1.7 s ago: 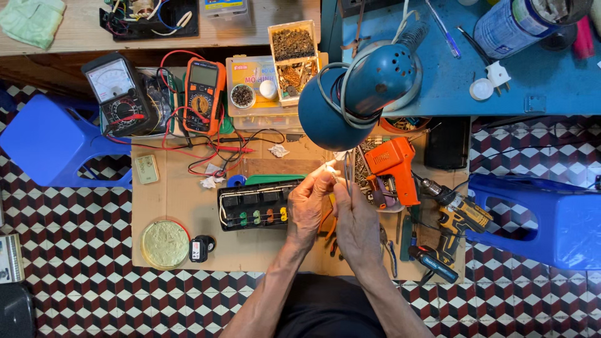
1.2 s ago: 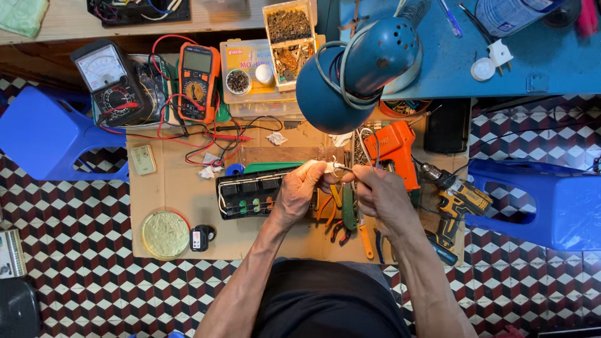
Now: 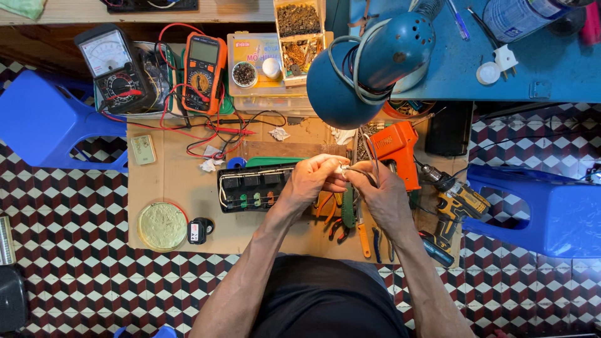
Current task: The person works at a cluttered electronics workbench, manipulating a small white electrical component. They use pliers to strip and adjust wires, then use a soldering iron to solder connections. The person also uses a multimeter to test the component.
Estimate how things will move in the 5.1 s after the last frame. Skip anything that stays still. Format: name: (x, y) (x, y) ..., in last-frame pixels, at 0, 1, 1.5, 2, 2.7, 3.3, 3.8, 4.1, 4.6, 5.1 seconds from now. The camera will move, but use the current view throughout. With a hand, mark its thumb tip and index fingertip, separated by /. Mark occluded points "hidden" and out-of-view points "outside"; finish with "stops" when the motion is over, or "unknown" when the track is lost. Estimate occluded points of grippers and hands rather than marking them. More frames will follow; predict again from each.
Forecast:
short looped wire bundle: (367, 161) (385, 155) (373, 148) (365, 145) (367, 144) (349, 174) (334, 180) (336, 183) (316, 191) (332, 196)
small white tissue scrap: (341, 170) (351, 177) (308, 146) (281, 126) (284, 138) (287, 150) stops
left hand: (334, 158)/(347, 162) (337, 167)/(347, 169) (318, 165)/(321, 160) (291, 141)/(289, 136) (287, 132)/(284, 133) (322, 173)/(331, 166) (319, 188)/(330, 181) (323, 191)/(327, 179) (297, 173)/(307, 173) (311, 174)/(323, 176)
right hand: (351, 173)/(351, 174) (369, 168)/(364, 163) (366, 162)/(354, 157) (360, 164)/(355, 160) (362, 160)/(354, 159) (355, 188)/(344, 187) (338, 197)/(332, 197) (330, 201)/(323, 205) (392, 233)/(385, 245) (373, 212)/(382, 201)

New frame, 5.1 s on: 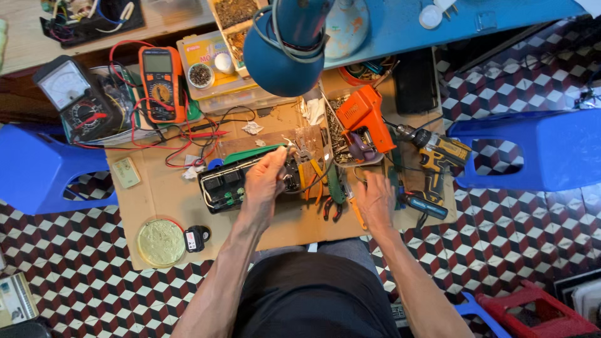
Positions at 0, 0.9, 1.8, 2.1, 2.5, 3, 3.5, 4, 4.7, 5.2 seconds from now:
short looped wire bundle: (305, 169) (309, 169) (307, 160) (306, 158) (306, 156) (308, 159) (312, 163) (316, 170) stops
green-handled knife: (333, 175) (347, 185) (312, 145) (313, 140) (315, 138) (315, 140) (320, 145) (320, 150) stops
left hand: (280, 151)/(294, 152) (296, 155)/(301, 141) (298, 138)/(309, 125) (302, 137)/(307, 127) (301, 134)/(309, 121) (301, 137)/(314, 126) (305, 142)/(315, 128) (309, 148)/(317, 140) stops
right hand: (359, 185)/(365, 173) (346, 204)/(349, 189) (306, 151)/(309, 121) (309, 146)/(311, 121) (312, 140)/(312, 120) (313, 147)/(318, 123) (315, 149)/(322, 128) (317, 159)/(323, 135) stops

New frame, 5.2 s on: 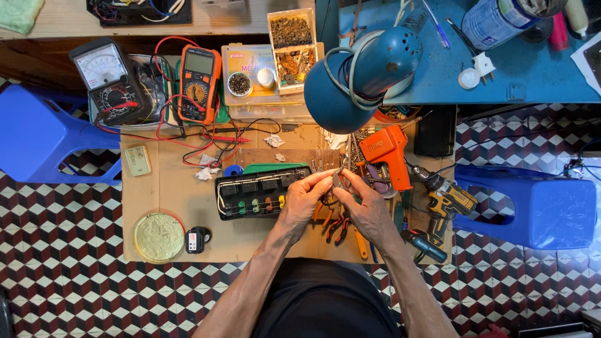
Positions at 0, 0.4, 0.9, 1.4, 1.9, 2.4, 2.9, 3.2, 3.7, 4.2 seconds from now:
black electrical box with colored switches: (262, 193) (262, 193) (262, 193) (262, 193) (262, 193) (260, 196) (266, 229) (260, 249) (262, 253) (231, 275)
short looped wire bundle: (329, 197) (334, 191) (335, 203) (341, 218) (322, 210) (317, 208) (329, 222) (321, 232) (326, 253) (321, 227)
green-handled knife: (342, 185) (368, 200) (371, 184) (368, 244) (355, 216) (337, 199) (349, 226) (341, 250) (343, 262) (355, 240)
flat green plastic piece: (271, 167) (271, 167) (271, 167) (271, 167) (271, 167) (267, 169) (276, 198) (269, 220) (278, 229) (245, 280)
left hand: (329, 181)/(336, 172) (326, 187)/(335, 182) (323, 196)/(329, 198) (332, 217)/(330, 216) (271, 220)/(264, 217) (247, 201)/(258, 204) (258, 236)/(261, 227) (255, 253)/(260, 245) (255, 253)/(257, 247) (266, 242)/(264, 228)
right hand: (336, 192)/(341, 171) (362, 179)/(355, 170) (348, 187)/(352, 191) (352, 212)/(354, 218) (337, 190)/(333, 189) (314, 175)/(315, 178) (324, 198)/(327, 203) (314, 223)/(319, 229) (320, 235)/(322, 239) (327, 205)/(329, 210)

